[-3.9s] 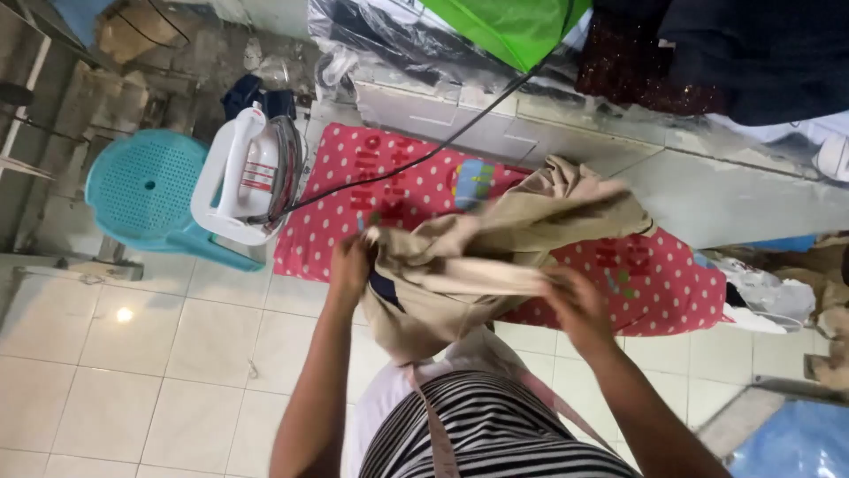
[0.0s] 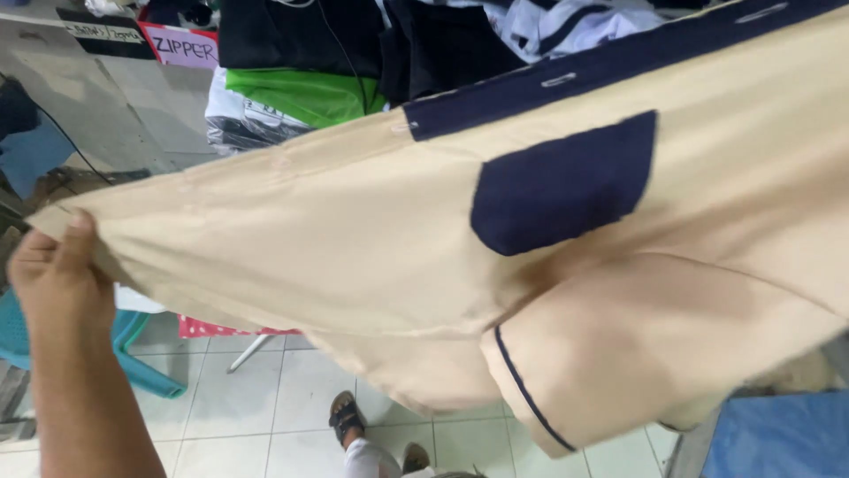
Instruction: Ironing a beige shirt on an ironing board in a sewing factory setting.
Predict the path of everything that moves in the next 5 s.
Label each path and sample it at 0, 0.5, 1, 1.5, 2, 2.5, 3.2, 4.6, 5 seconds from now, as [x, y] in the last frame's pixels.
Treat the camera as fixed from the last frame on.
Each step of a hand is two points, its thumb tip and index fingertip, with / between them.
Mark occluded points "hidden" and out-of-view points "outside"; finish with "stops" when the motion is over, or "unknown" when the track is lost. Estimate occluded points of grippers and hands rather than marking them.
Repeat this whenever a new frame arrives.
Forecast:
beige shirt with navy pocket: [511, 239] [468, 271] [455, 349] [432, 274] [424, 260] [426, 274] stops
white corded electric iron: [173, 238] [173, 238] [173, 238] [173, 238] [173, 238] [173, 238] [173, 238] [166, 246] [269, 248]
left hand: [83, 216]/[86, 211] [63, 272]/[42, 244] [138, 280]/[142, 278] [286, 214]/[285, 225] [287, 242]/[278, 238] [289, 314]/[277, 312] [264, 316]/[260, 326] [156, 231]/[158, 250] [249, 234]/[252, 258]

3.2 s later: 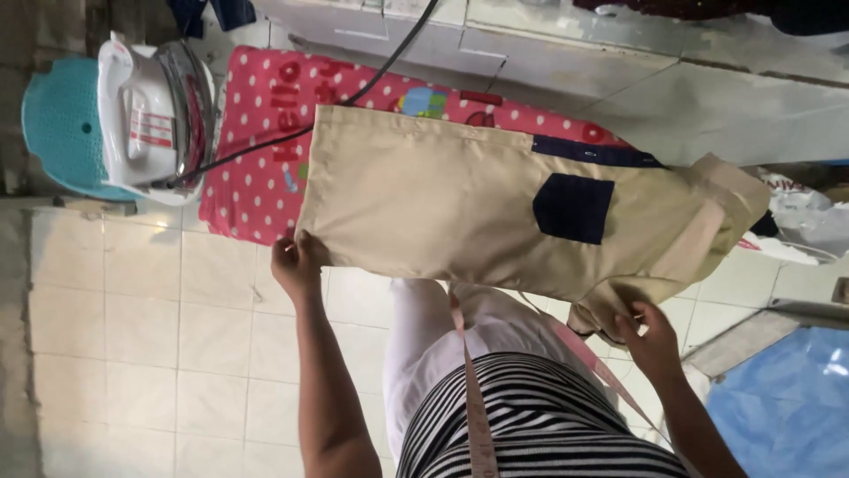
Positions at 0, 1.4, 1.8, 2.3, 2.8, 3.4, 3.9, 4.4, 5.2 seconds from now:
white corded electric iron: [157, 119] [150, 128] [289, 162] [353, 129] [345, 122] [349, 135] [388, 160] [342, 209] [299, 196]
left hand: [298, 231]/[295, 239] [128, 98]/[142, 129] [258, 134]/[267, 177] [359, 118]/[341, 146] [357, 136]/[327, 140] [363, 129]/[340, 150] [402, 139]/[389, 172] [352, 205]/[338, 228] [302, 180]/[298, 206]
right hand: [619, 317]/[634, 307] [267, 171]/[294, 115] [424, 190]/[464, 163] [440, 189]/[483, 163] [445, 188]/[485, 160] [444, 190]/[484, 163] [455, 212]/[489, 167] [480, 193]/[509, 157] [476, 193]/[507, 155]

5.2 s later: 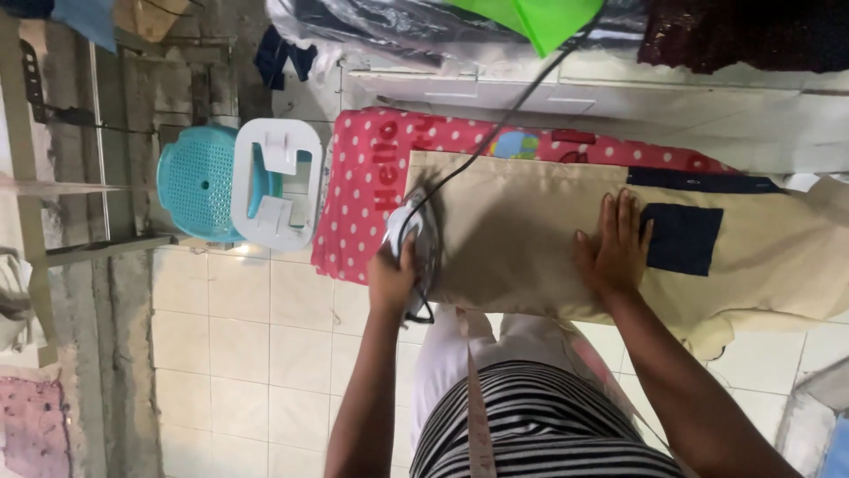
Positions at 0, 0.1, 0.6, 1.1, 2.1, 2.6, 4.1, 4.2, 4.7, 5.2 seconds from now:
beige shirt with navy pocket: [617, 250] [617, 250] [617, 250] [617, 250] [577, 255] [594, 251] [597, 250] [598, 248] [613, 247] [618, 245]
white corded electric iron: [411, 250] [410, 250] [412, 247] [427, 185] [587, 165] [579, 176] [696, 176] [661, 187] [722, 200] [691, 223]
left hand: [414, 236]/[408, 256] [415, 235]/[406, 259] [419, 248]/[407, 255] [448, 203]/[428, 204] [623, 185]/[600, 185] [613, 198]/[573, 203] [751, 187]/[690, 194] [706, 199]/[649, 205] [786, 223]/[723, 228] [752, 255]/[693, 252]
right hand: [576, 233]/[608, 195] [576, 233]/[608, 195] [578, 232]/[609, 195] [581, 234]/[612, 196] [840, 194]/outside outside outside outside outside [676, 332]/[677, 319]

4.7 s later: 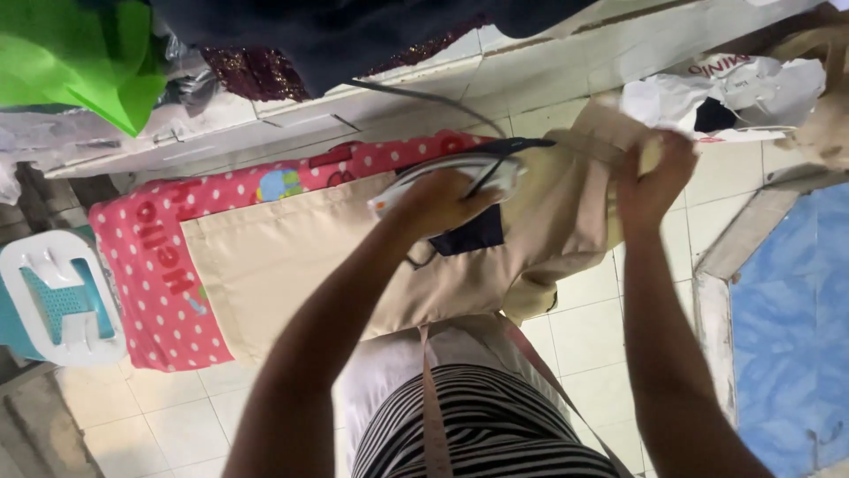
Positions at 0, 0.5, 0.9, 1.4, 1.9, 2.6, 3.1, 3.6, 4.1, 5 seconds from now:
white corded electric iron: [448, 186] [433, 216] [430, 249] [372, 266] [329, 287] [268, 307] [257, 300] [215, 285] [283, 255] [264, 336]
left hand: [501, 193]/[468, 209] [488, 232]/[450, 241] [485, 264]/[448, 274] [411, 284]/[378, 295] [366, 301]/[335, 313] [300, 311]/[283, 327] [296, 298]/[284, 315] [256, 292]/[241, 303] [320, 262]/[306, 267] [308, 347]/[286, 356]
right hand: [633, 148]/[644, 132] [489, 309]/[487, 295] [486, 316]/[490, 300] [488, 264]/[484, 247] [437, 232]/[440, 194] [434, 234]/[439, 196] stops

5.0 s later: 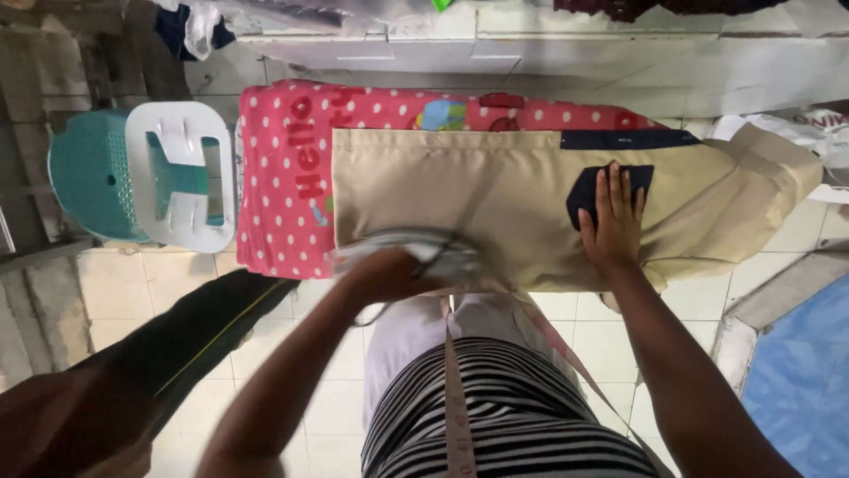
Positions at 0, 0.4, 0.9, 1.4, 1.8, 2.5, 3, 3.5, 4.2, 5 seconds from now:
beige shirt with navy pocket: [554, 210] [554, 210] [554, 210] [554, 210] [554, 210] [554, 210] [554, 210] [554, 210] [554, 210] [528, 204]
white corded electric iron: [405, 263] [476, 265] [402, 266] [341, 245] [339, 196] [330, 235] [227, 245] [186, 186] [205, 165] [205, 165]
left hand: [453, 283]/[416, 288] [530, 293]/[493, 294] [436, 294]/[405, 294] [353, 238]/[348, 261] [341, 170]/[343, 204] [333, 217]/[332, 246] [238, 228]/[233, 243] [181, 172]/[178, 187] [255, 170]/[173, 156] [433, 193]/[381, 179]
right hand: [580, 210]/[601, 171] [577, 210]/[599, 171] [577, 212]/[598, 174] [579, 211]/[600, 170] [580, 210]/[600, 168] [576, 208]/[598, 167] [536, 198]/[552, 168] [323, 233]/[320, 182] [601, 264]/[644, 243] [753, 254]/[733, 271]

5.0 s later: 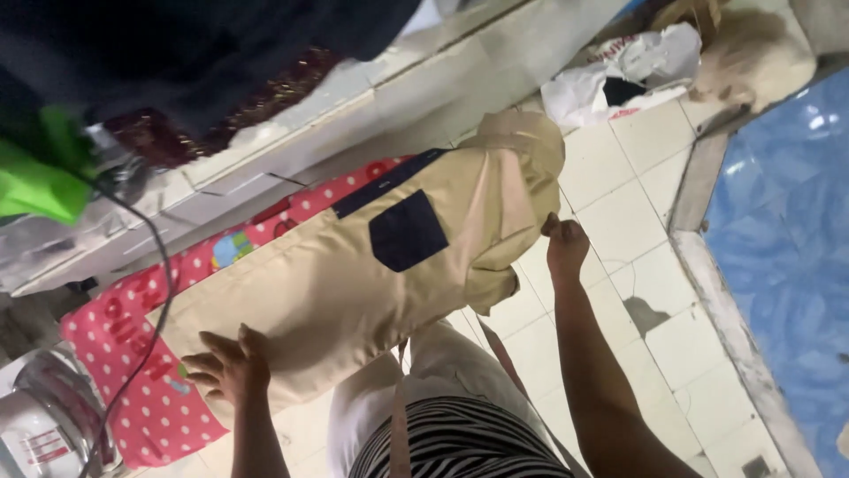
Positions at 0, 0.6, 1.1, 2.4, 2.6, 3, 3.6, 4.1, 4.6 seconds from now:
beige shirt with navy pocket: [365, 272] [367, 269] [377, 280] [385, 275] [381, 291] [381, 289] [382, 281] [373, 287] [411, 271]
left hand: [238, 327]/[198, 336] [248, 321]/[204, 333] [251, 319]/[207, 331] [233, 395]/[225, 402] [222, 356]/[229, 365] [200, 357]/[208, 361] [198, 344]/[197, 349] [320, 240]/[299, 234] [507, 175]/[490, 166]
right hand: [555, 212]/[553, 233] [565, 218]/[562, 240] [562, 210]/[560, 232] [559, 119]/[563, 113] [531, 181]/[559, 157] [499, 200]/[528, 169] [547, 105]/[550, 100] [529, 261]/[505, 269] [569, 297]/[555, 282]

